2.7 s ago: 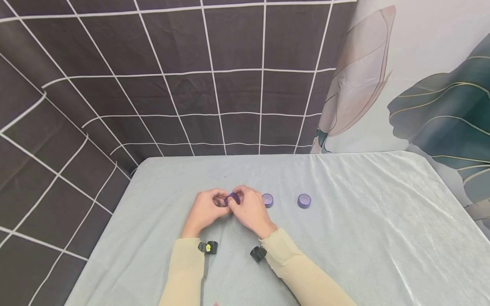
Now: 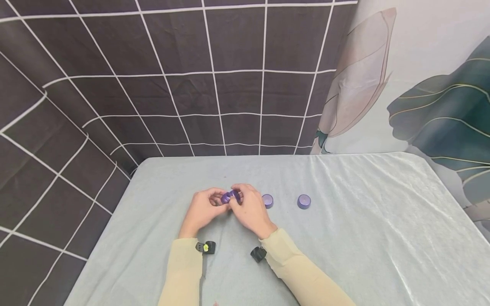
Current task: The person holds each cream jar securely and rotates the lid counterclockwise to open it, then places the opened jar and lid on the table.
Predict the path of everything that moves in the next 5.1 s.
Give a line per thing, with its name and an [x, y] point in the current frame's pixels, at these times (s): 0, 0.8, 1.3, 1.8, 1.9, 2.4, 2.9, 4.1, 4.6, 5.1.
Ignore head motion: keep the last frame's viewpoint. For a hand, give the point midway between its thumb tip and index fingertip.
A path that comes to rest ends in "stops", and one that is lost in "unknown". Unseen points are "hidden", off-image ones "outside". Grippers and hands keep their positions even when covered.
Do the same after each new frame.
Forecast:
purple cream jar: [226, 198] [225, 196] [221, 194] [218, 193] [216, 193] [212, 194] stops
left hand: [230, 200] [229, 199] [226, 195] [222, 196] [221, 196] [216, 197] stops

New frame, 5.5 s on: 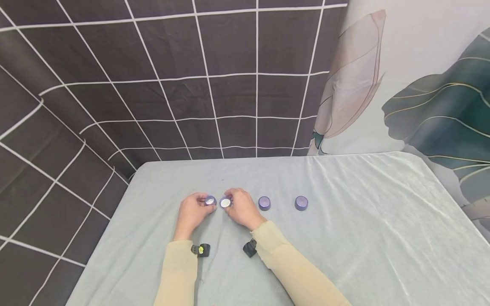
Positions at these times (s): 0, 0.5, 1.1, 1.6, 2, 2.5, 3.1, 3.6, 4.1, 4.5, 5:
left hand: [213, 203] [213, 200] [211, 193] [217, 190] [225, 188] [238, 190] [251, 194] [259, 200] [265, 201] stops
right hand: [229, 202] [230, 200] [240, 194] [249, 191] [258, 189] [262, 190] [265, 192] [267, 193] stops

